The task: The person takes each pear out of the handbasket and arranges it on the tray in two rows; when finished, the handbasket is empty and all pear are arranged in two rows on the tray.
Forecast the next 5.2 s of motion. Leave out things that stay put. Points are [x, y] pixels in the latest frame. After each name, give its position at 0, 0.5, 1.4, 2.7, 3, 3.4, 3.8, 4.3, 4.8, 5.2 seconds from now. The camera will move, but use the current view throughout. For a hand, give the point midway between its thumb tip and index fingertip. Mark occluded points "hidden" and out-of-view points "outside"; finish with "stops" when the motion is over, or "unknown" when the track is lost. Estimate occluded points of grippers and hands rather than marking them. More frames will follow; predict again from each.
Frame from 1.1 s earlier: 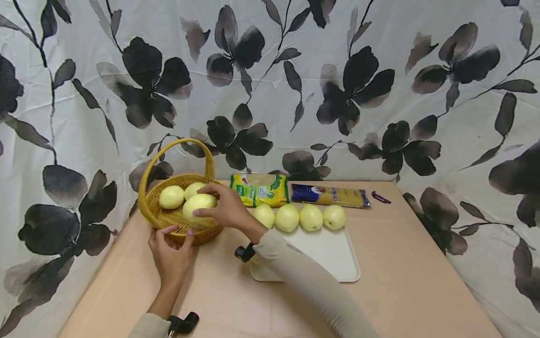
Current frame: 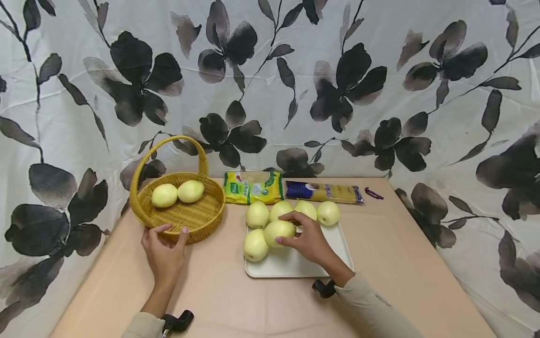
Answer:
pale yellow pear: [191, 192] [191, 192] [191, 192] [191, 192] [191, 192] [190, 191] [190, 191] [190, 194] [189, 204] [187, 213]
right hand: [276, 230] [282, 237] [284, 241] [193, 188] [182, 185] [186, 187] [184, 190] [182, 194] [182, 203] [180, 212]

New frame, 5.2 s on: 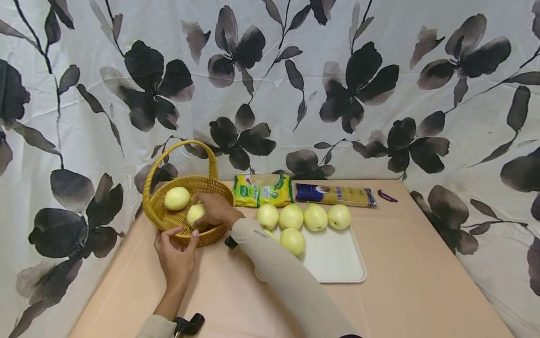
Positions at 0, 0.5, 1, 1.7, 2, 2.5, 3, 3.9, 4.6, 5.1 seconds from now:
pale yellow pear: [197, 216] [198, 209] [216, 206] [275, 222] [304, 232] [320, 242] stops
right hand: [191, 214] [191, 209] [209, 207] [272, 222] [301, 229] [317, 242] [315, 243] [235, 204] [175, 197] [167, 198]

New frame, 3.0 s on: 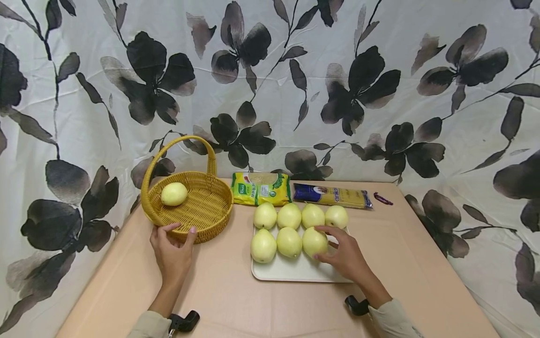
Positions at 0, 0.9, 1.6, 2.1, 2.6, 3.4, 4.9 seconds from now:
pale yellow pear: [174, 194] [174, 194] [174, 194] [173, 194] [173, 197] [196, 207] [234, 212]
right hand: [314, 243] [237, 202] [174, 194] [165, 194] [167, 196] [188, 209] [225, 213]

